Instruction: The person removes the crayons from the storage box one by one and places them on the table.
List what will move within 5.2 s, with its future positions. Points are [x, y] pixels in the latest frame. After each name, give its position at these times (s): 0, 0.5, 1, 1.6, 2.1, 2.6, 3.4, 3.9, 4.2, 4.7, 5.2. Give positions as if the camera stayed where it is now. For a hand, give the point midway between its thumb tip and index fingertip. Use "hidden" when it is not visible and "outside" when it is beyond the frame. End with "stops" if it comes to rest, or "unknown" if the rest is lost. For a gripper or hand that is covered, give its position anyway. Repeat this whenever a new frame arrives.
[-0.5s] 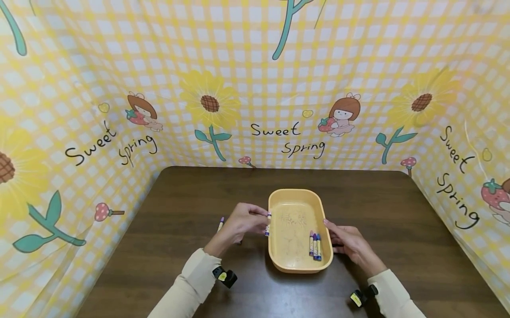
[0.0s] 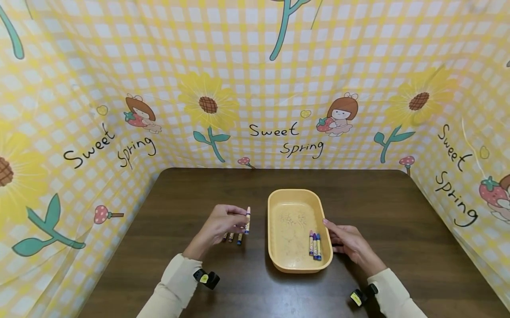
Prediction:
pale peach crayon: [248, 221] [231, 224] [222, 224] [212, 222] [213, 226] stops
left hand: [240, 217] [224, 219] [213, 219] [205, 219] [206, 223] [205, 228] [208, 211] [227, 210] [238, 208] [264, 204] [284, 210]

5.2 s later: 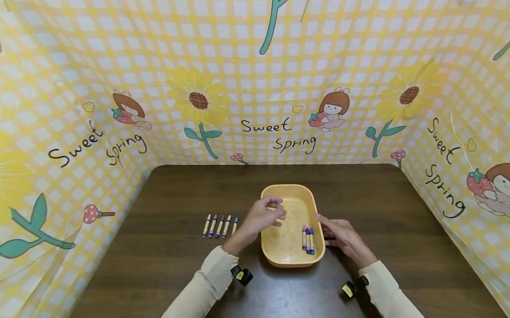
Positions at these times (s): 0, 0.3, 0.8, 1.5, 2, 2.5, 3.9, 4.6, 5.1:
left hand: [276, 206] [285, 209] [295, 218] [296, 232] [294, 235] [296, 233] [299, 235] [292, 230] [291, 230]

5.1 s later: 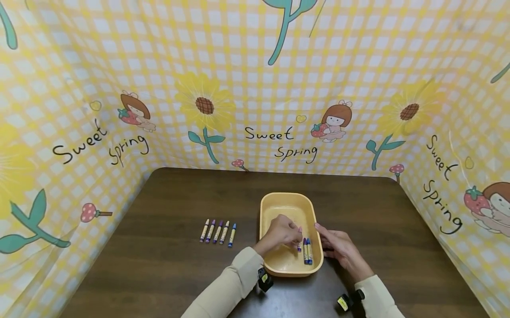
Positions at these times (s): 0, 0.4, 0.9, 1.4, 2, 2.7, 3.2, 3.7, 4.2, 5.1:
pink crayon: [300, 239] [291, 233] [268, 227] [239, 222] [213, 228] [200, 230] stops
left hand: [291, 237] [283, 230] [262, 223] [232, 219] [206, 225] [193, 226] [190, 226] [187, 224] [189, 220] [222, 207]

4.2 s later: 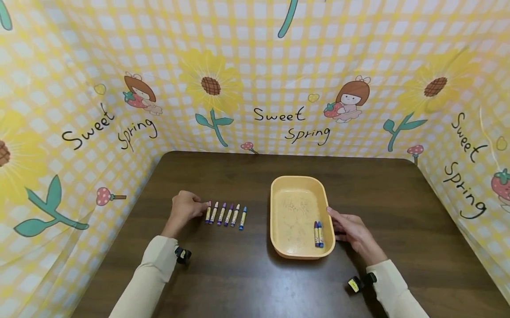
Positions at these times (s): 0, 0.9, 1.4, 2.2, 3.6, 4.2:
left hand: [200, 205] [232, 192] [247, 196] [268, 199] [310, 209] [314, 211]

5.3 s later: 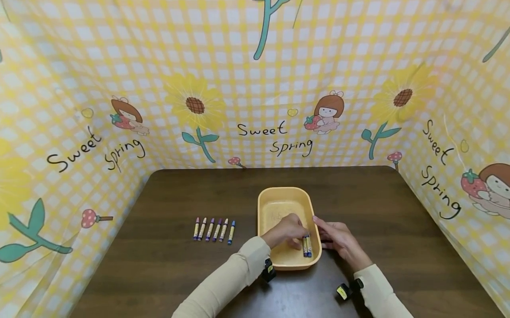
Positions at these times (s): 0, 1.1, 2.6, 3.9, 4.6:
violet crayon: [305, 246] [305, 246] hidden [298, 234] [294, 230]
left hand: [295, 234] [297, 236] [303, 237] [287, 233] [286, 225]

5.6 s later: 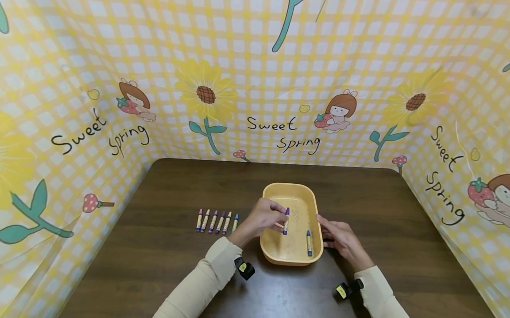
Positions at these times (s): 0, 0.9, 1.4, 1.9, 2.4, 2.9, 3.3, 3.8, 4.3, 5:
violet crayon: [286, 221] [258, 213] [245, 213] [231, 215] [216, 216] [199, 219] [192, 221] stops
left hand: [280, 215] [252, 206] [238, 207] [224, 209] [209, 210] [192, 213] [185, 216] [181, 218] [185, 211] [230, 196]

